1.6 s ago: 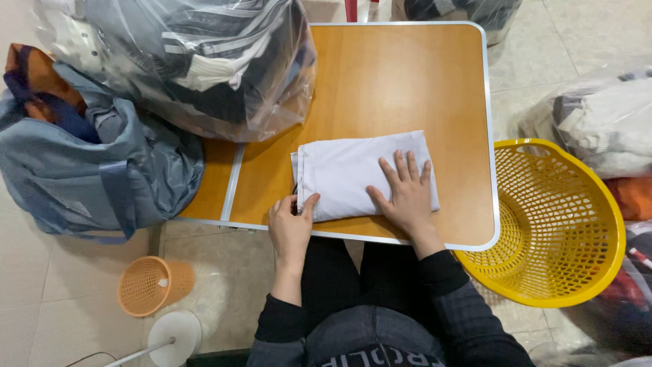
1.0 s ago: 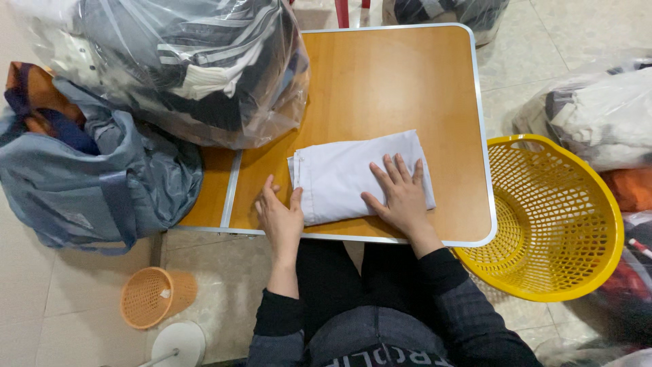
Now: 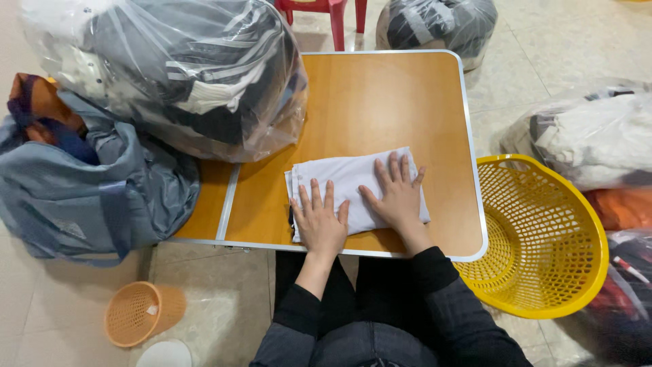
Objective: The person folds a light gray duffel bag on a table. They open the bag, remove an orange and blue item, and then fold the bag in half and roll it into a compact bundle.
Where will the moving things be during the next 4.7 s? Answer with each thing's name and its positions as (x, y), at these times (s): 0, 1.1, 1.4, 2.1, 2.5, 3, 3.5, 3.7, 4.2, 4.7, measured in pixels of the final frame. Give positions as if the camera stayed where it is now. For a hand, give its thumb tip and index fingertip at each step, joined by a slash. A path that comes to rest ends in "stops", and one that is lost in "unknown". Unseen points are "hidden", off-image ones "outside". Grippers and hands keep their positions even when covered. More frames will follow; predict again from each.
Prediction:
folded light gray garment: (357, 194) (378, 182) (406, 152) (425, 72) (424, 66) (418, 79) stops
blue-gray duffel bag: (94, 186) (94, 186) (94, 186) (94, 186) (94, 186) (94, 186) (94, 186) (76, 183) (100, 198) (193, 233)
orange and navy tote bag: (46, 114) (46, 114) (46, 114) (46, 114) (46, 114) (46, 114) (46, 114) (46, 114) (31, 94) (116, 142)
left hand: (347, 201)/(329, 182) (334, 210)/(326, 193) (349, 219)/(337, 196) (357, 217)/(342, 191) (359, 210)/(343, 184) (362, 199)/(345, 175) (226, 169)/(170, 165) (167, 181)/(95, 179) (234, 182)/(218, 174) (345, 203)/(292, 188)
right hand: (361, 189)/(379, 159) (341, 224)/(346, 189) (367, 187)/(375, 156) (388, 115)/(397, 90) (396, 102)/(408, 78) (373, 176)/(383, 147) (355, 191)/(364, 165) (355, 191)/(363, 165) (355, 192)/(364, 166) (371, 187)/(373, 165)

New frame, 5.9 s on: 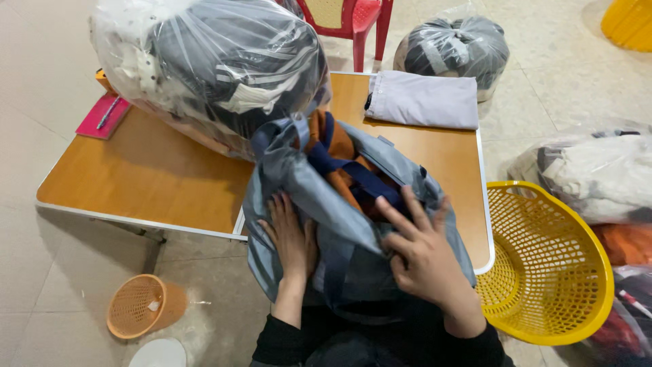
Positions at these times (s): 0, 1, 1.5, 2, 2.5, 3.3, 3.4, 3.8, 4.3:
blue-gray duffel bag: (351, 219) (347, 232) (346, 233) (358, 240) (375, 241) (369, 257) (368, 265) (367, 254) (364, 253)
orange and navy tote bag: (348, 168) (340, 179) (339, 177) (387, 185) (380, 197) (379, 201) (388, 194) (416, 154) (378, 177)
left hand: (307, 213)/(280, 191) (296, 232)/(292, 197) (298, 232)/(293, 209) (293, 228)/(295, 206) (298, 199)/(268, 178) (302, 198)/(297, 199) (300, 205)/(296, 206) (301, 213)/(292, 209) (366, 269)/(357, 227)
right hand: (396, 254)/(390, 251) (373, 236)/(378, 207) (356, 228)/(374, 227) (439, 219)/(440, 219) (421, 249)/(437, 251) (415, 220)/(429, 226) (436, 204)/(446, 210) (481, 141)/(481, 139) (388, 223)/(375, 182)

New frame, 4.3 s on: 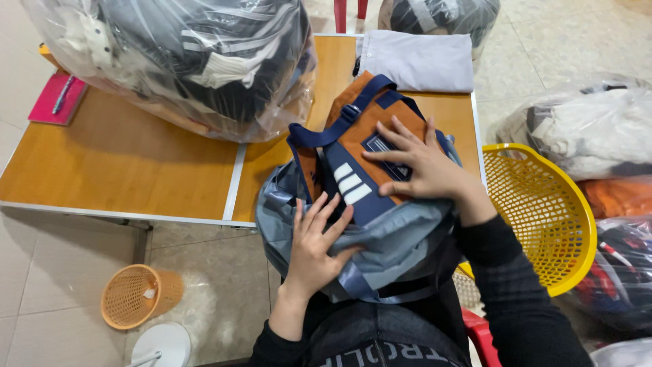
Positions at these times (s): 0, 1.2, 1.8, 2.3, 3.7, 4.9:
blue-gray duffel bag: (362, 232) (348, 211) (345, 215) (351, 221) (379, 204) (370, 204)
orange and navy tote bag: (372, 151) (404, 111) (398, 115) (411, 95) (206, 212) (130, 155)
left hand: (363, 248)/(353, 206) (261, 199)/(284, 176) (295, 198)/(254, 167) (312, 258)/(300, 250) (105, 271)/(119, 233) (317, 196)/(291, 169)
right hand: (383, 198)/(369, 156) (481, 92)/(489, 92) (345, 161)/(391, 107) (416, 90)/(431, 60) (286, 271)/(255, 267) (321, 237)/(321, 197)

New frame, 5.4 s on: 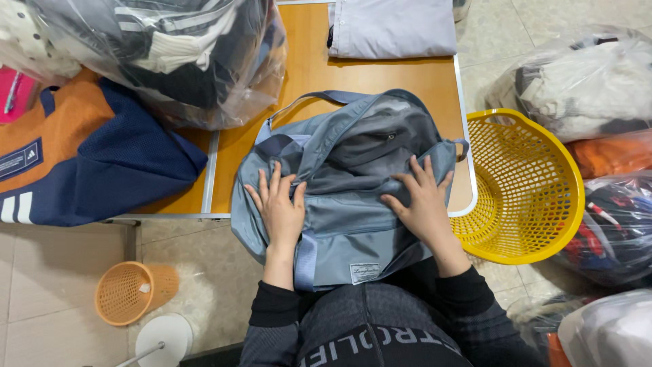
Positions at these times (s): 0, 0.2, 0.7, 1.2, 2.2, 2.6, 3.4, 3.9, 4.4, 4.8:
blue-gray duffel bag: (348, 189) (344, 191) (352, 196) (355, 198) (357, 202) (357, 203) (361, 209) (351, 205) (345, 206) (350, 211)
left hand: (303, 186)/(294, 176) (289, 181)/(282, 181) (301, 161)/(294, 154) (285, 148)/(269, 133) (326, 168)/(321, 177) (308, 164)/(300, 156) (311, 180)/(290, 157) (289, 208)/(286, 157) (289, 203)/(276, 162) (284, 206)/(277, 163)
right hand: (383, 199)/(395, 175) (388, 217)/(392, 202) (387, 162)/(398, 138) (398, 203)/(400, 195) (397, 180)/(393, 186) (381, 251)/(385, 243) (390, 216)/(393, 208) (350, 271)/(350, 266) (351, 228)/(355, 220) (412, 177)/(421, 173)

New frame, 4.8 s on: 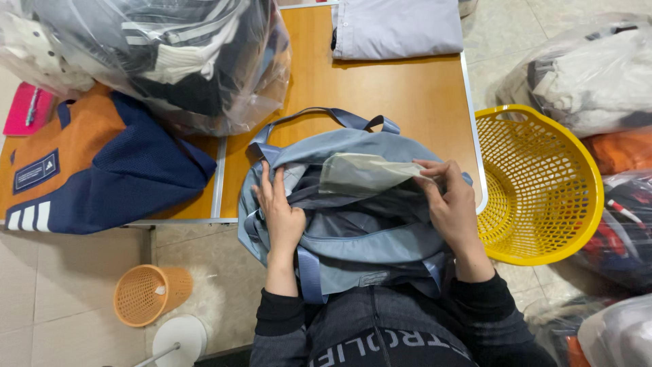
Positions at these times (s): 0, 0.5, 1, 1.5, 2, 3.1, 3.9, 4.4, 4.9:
blue-gray duffel bag: (354, 214) (356, 216) (356, 217) (356, 218) (352, 219) (351, 210) (353, 213) (350, 206) (356, 196)
left hand: (290, 208)/(281, 166) (316, 203)/(311, 198) (285, 196)/(288, 194) (307, 200)/(300, 187) (281, 186)/(300, 192) (373, 238)/(363, 196) (323, 213)/(326, 208) (325, 164)/(306, 128) (317, 185)/(319, 176)
right hand: (418, 176)/(427, 173) (382, 225)/(399, 183) (406, 201)/(408, 186) (426, 183)/(423, 171) (432, 175)/(416, 188) (403, 211)/(411, 189) (451, 174)/(449, 177) (419, 187)/(430, 166) (451, 132)/(451, 126)

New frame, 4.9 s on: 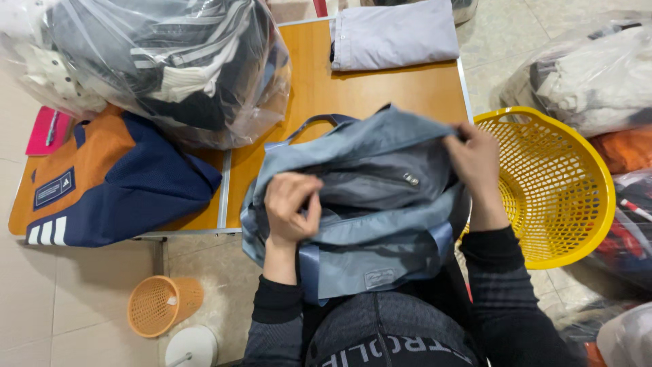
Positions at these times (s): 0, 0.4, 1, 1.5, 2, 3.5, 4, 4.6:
blue-gray duffel bag: (354, 204) (356, 203) (357, 201) (359, 200) (360, 184) (333, 215) (333, 212) (366, 212)
left hand: (314, 194)/(316, 186) (334, 172)/(332, 149) (318, 192)/(331, 184) (274, 201)/(264, 198) (253, 144)/(225, 120) (382, 224)/(378, 198) (402, 242)/(398, 230) (293, 192)/(278, 171)
right hand: (447, 137)/(448, 131) (415, 151)/(421, 110) (423, 230)/(418, 223) (436, 239)/(432, 225) (463, 129)/(482, 113) (420, 236)/(429, 224) (424, 181)/(425, 160) (486, 156)/(497, 144)

